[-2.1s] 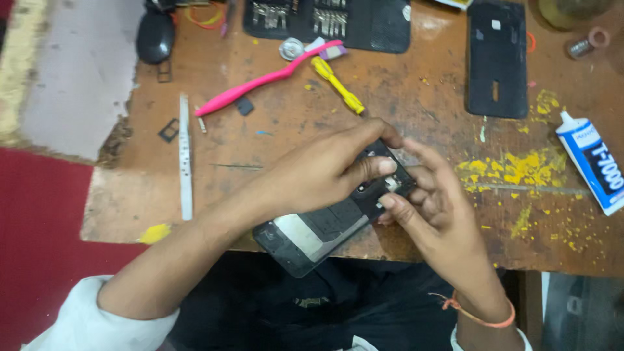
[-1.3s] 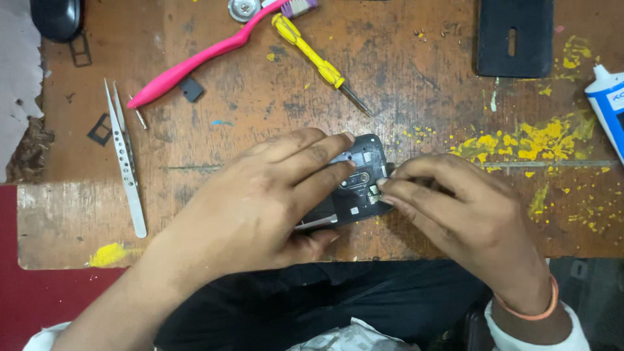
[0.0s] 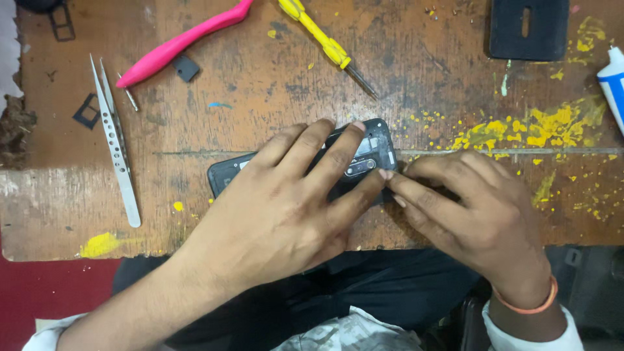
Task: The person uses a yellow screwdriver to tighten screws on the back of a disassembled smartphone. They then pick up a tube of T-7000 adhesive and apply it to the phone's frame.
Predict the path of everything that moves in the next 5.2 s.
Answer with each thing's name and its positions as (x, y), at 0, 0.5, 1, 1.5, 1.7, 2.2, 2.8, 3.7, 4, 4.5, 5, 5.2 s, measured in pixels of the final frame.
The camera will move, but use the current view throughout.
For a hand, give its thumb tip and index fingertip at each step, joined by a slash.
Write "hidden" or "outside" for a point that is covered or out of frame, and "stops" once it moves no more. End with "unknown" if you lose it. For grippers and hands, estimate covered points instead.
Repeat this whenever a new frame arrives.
small black plastic cover piece: (185, 67) (185, 67) (185, 67) (185, 67) (185, 67) (185, 67) (185, 67) (185, 67) (185, 67) (193, 78) hidden hidden
left hand: (351, 234)/(377, 172) (347, 245)/(379, 175) (354, 235)/(369, 171) (353, 235)/(371, 171) (352, 240)/(379, 175) (359, 238)/(376, 174) (365, 221)/(373, 176) (361, 222)/(366, 179) (360, 227)/(364, 187) (195, 91)/(176, 69) (173, 93)/(170, 81) (201, 86)/(193, 62)
right hand: (402, 204)/(391, 176) (401, 203)/(403, 178) (401, 205)/(394, 185) (401, 205)/(389, 181) (400, 203)/(388, 180) (402, 194)/(404, 178) (392, 206)/(404, 177) (390, 206)/(400, 182) (390, 205)/(401, 183) (385, 204)/(402, 181) stops

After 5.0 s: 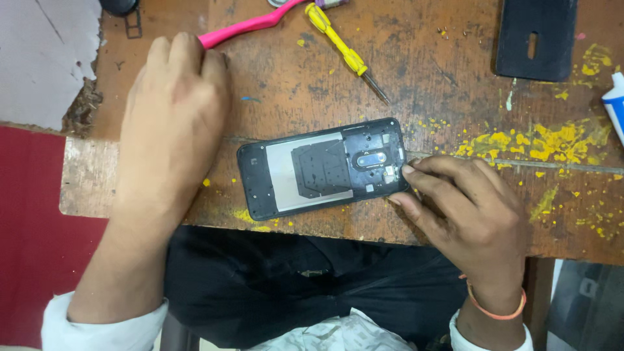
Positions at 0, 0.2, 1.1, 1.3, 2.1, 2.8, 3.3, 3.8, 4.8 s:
left hand: (208, 85)/(205, 75) (232, 78)/(227, 57) (375, 205)/(382, 171) (382, 204)/(388, 172) (371, 210)/(382, 168) (380, 211)/(388, 158) (371, 206)/(384, 165) (382, 197)/(390, 153) (382, 182)/(382, 153)

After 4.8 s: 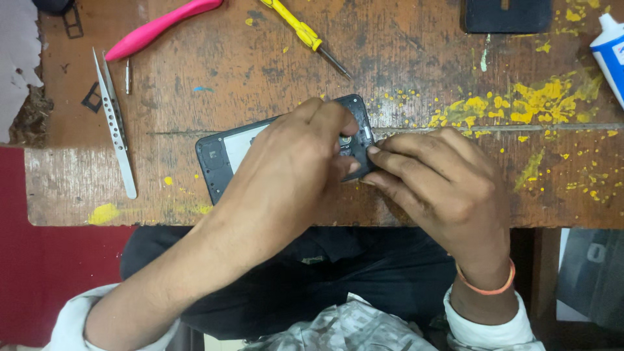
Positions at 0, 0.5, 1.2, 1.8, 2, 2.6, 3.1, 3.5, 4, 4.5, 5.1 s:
left hand: (353, 165)/(348, 132) (354, 167)/(347, 144) (351, 161)/(354, 141) (360, 166)/(360, 153) (362, 165)/(361, 152) (362, 155)/(354, 145) (362, 150)/(352, 143) (362, 161)/(348, 143) (357, 159)/(350, 144) (359, 157)/(349, 149) (360, 155)/(349, 149)

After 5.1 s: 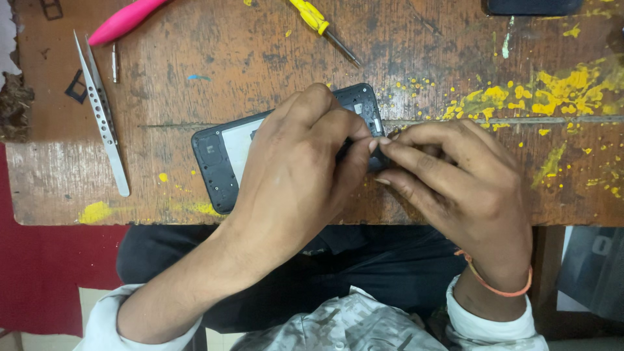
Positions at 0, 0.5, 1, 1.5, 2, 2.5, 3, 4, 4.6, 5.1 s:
left hand: (366, 146)/(355, 140) (367, 146)/(354, 139) (366, 145)/(352, 141) (367, 161)/(363, 142) (356, 188)/(358, 132) (345, 163)/(366, 117) (350, 176)/(363, 129) (348, 181)/(361, 134) (351, 178)/(363, 133) (350, 183)/(359, 138)
right hand: (381, 177)/(386, 143) (382, 178)/(385, 144) (380, 177)/(389, 144) (382, 174)/(393, 149) (380, 179)/(383, 145) (381, 182)/(380, 156) (381, 184)/(381, 156) (381, 184)/(383, 147) stops

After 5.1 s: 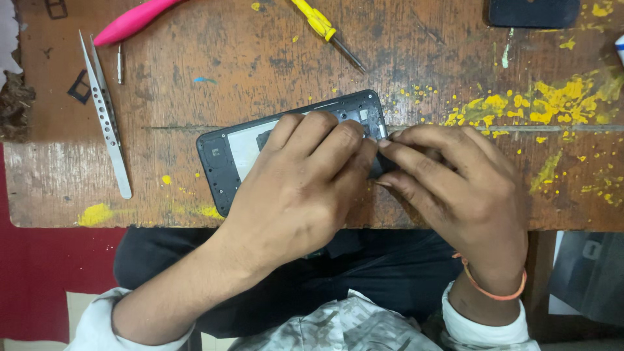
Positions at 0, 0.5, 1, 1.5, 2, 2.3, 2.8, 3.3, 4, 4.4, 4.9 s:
disassembled black smartphone: (293, 153) (294, 153) (293, 153) (289, 154) (296, 153) (296, 152) (295, 152) (291, 182) (296, 157) stops
yellow screwdriver: (318, 21) (318, 21) (318, 21) (318, 21) (318, 21) (318, 21) (321, 80) (324, 148) (387, 77) (393, 80) (408, 99)
left hand: (356, 183)/(366, 139) (361, 184)/(365, 136) (358, 178)/(365, 139) (356, 178)/(366, 136) (113, 83)/(106, 49) (109, 77)/(82, 41) (316, 43)/(373, 3) (378, 179)/(413, 126) (366, 122)/outside (367, 129)/(375, 11) (400, 148)/(434, 53)
right hand: (384, 184)/(392, 148) (385, 180)/(395, 149) (384, 181)/(394, 144) (381, 180)/(394, 141) (380, 187)/(393, 143) (379, 186)/(395, 140) (381, 181)/(395, 138) (385, 173)/(399, 134) stops

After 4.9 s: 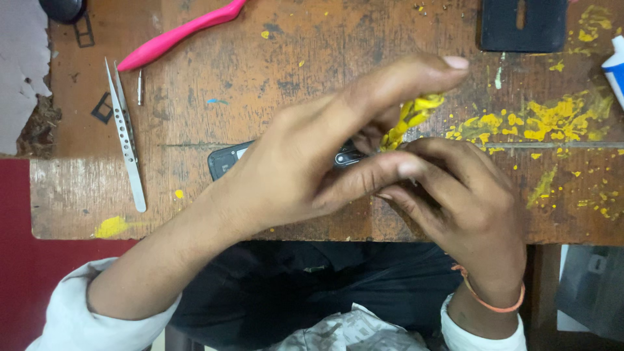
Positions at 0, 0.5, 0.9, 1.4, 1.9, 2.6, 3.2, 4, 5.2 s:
disassembled black smartphone: (302, 175) (298, 175) (233, 165) (233, 168) (242, 163) (223, 166) (305, 180) (280, 164) (280, 164)
yellow screwdriver: (405, 122) (388, 148) (395, 158) hidden hidden (411, 165) outside (211, 5) (244, 9)
left hand: (397, 165)/(420, 85) (418, 163)/(454, 106) (411, 163)/(441, 117) (441, 186)/(461, 135) (430, 209)/(462, 163) (407, 178)/(453, 146) outside (240, 27)/outside (254, 61)/(203, 4)
right hand: (379, 191)/(400, 153) (389, 186)/(404, 158) (395, 188)/(410, 145) (388, 188)/(407, 162) (394, 184)/(409, 153) (388, 192)/(406, 169) (397, 190)/(410, 151) outside (515, 26)/(516, 15)

